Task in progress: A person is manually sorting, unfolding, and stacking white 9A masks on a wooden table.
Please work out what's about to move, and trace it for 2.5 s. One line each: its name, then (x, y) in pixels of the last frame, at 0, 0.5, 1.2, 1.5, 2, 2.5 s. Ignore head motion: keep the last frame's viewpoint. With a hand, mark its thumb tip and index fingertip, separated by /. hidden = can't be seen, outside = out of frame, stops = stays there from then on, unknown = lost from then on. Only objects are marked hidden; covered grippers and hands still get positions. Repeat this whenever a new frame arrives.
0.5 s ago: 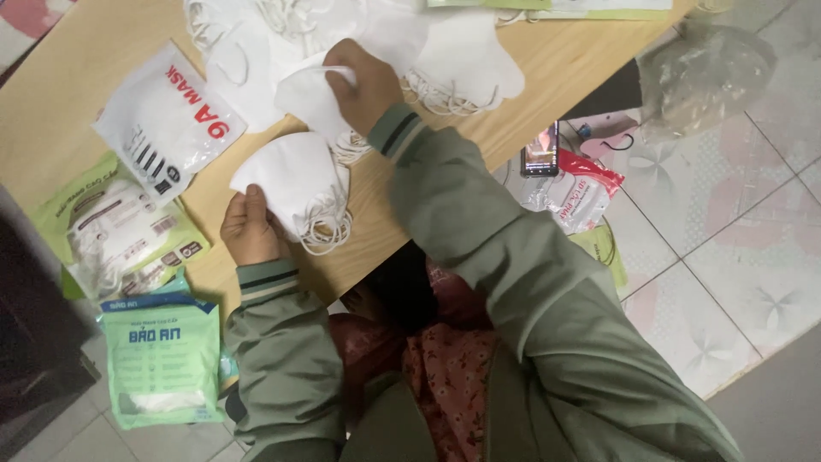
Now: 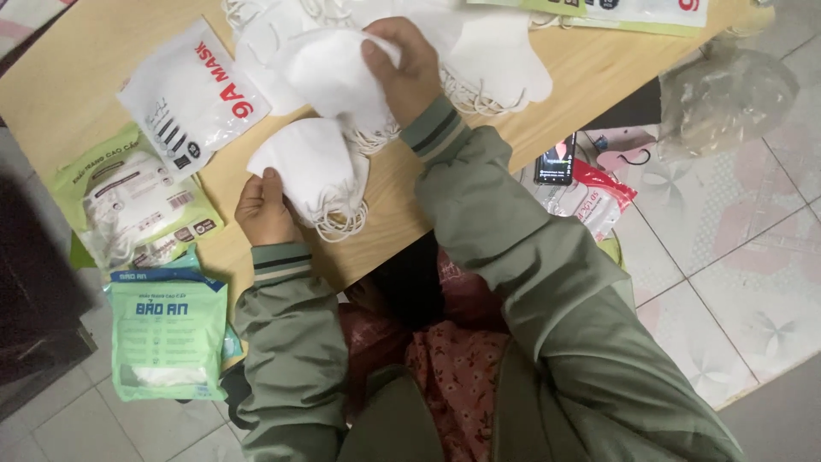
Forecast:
white folded mask: (336, 77) (308, 145) (303, 161) stops
white folded mask: hidden (347, 69) (347, 69) (347, 69) (363, 82) (361, 76)
right hand: (367, 39)/(365, 35) (329, 97)/(329, 97) (323, 97)/(326, 98) (367, 92)/(379, 38) (374, 70)/(371, 43) (368, 48)/(360, 43)

